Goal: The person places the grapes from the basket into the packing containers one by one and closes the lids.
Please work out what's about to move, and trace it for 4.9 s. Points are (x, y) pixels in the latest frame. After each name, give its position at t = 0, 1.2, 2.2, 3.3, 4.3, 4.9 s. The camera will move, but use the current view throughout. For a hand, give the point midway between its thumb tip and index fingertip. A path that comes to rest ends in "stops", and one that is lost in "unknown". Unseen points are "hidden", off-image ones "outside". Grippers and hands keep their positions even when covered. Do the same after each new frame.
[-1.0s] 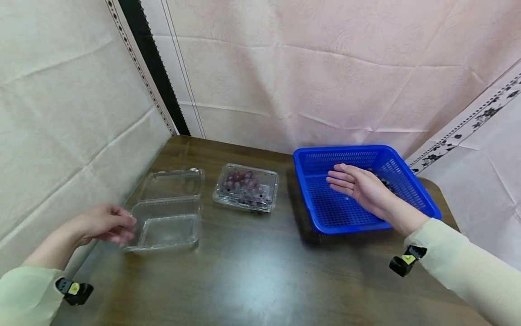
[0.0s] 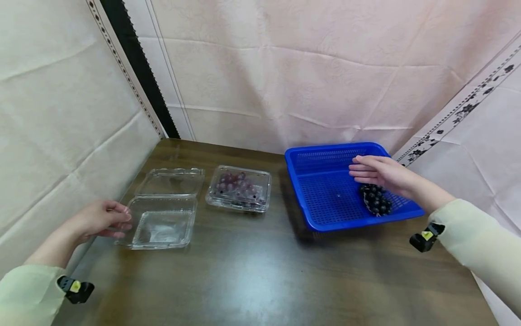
bunch of black grapes: (374, 197) (374, 197) (374, 197) (368, 193) (361, 194) (359, 195)
right hand: (354, 158) (382, 175) (369, 180) (362, 186) (356, 186) (353, 186)

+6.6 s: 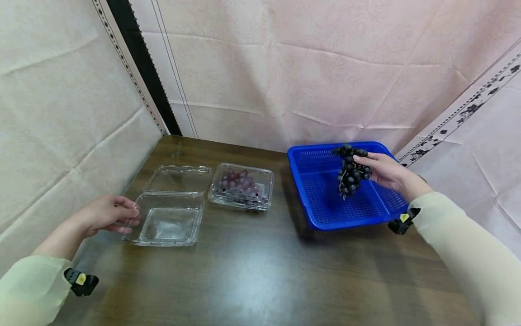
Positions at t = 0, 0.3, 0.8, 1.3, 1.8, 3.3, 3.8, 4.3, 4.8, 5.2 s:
bunch of black grapes: (352, 169) (348, 161) (336, 151) (315, 146) (287, 149) (219, 164) (194, 181) (179, 196) (175, 209) (173, 212)
right hand: (351, 157) (351, 150) (337, 140) (316, 133) (287, 136) (214, 150) (187, 167) (171, 183) (166, 194) (164, 201)

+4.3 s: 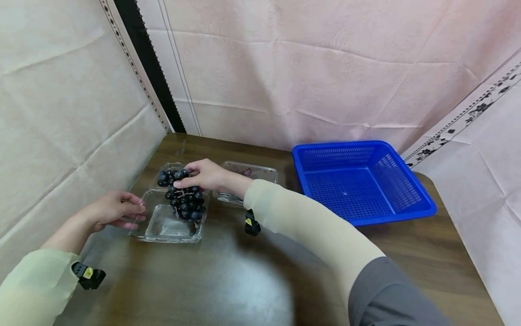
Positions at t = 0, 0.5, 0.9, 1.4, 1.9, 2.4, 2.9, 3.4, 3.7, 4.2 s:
bunch of black grapes: (183, 194) (180, 207) (179, 209) (176, 215) (176, 216) (173, 217) stops
right hand: (176, 181) (170, 192) (169, 199) (167, 207) (167, 204) (163, 199) (160, 209) (167, 203) (168, 201) (181, 184)

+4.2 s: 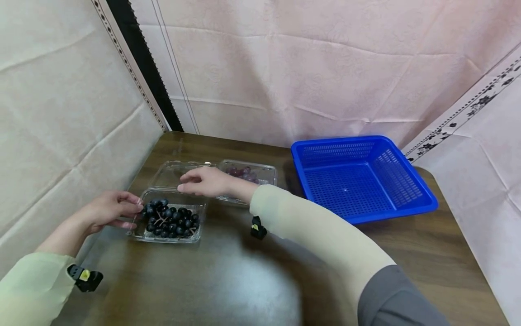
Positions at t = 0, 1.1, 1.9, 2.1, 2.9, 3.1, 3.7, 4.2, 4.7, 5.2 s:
left hand: (140, 207) (137, 209) (140, 193) (141, 186) (146, 173) (148, 172) (136, 152) (127, 151) unknown
right hand: (178, 184) (192, 151) (180, 178) (181, 188) (194, 206) (196, 208) (199, 216) (196, 218) (200, 210) (202, 207)

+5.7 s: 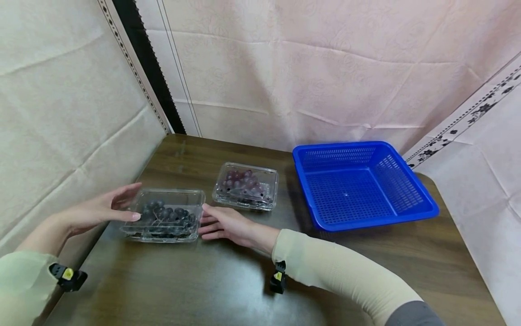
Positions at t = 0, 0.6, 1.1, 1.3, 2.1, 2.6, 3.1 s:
left hand: (137, 199) (137, 206) (138, 207) (137, 207) (135, 206) (127, 213) unknown
right hand: (200, 210) (195, 222) (192, 232) (189, 237) stops

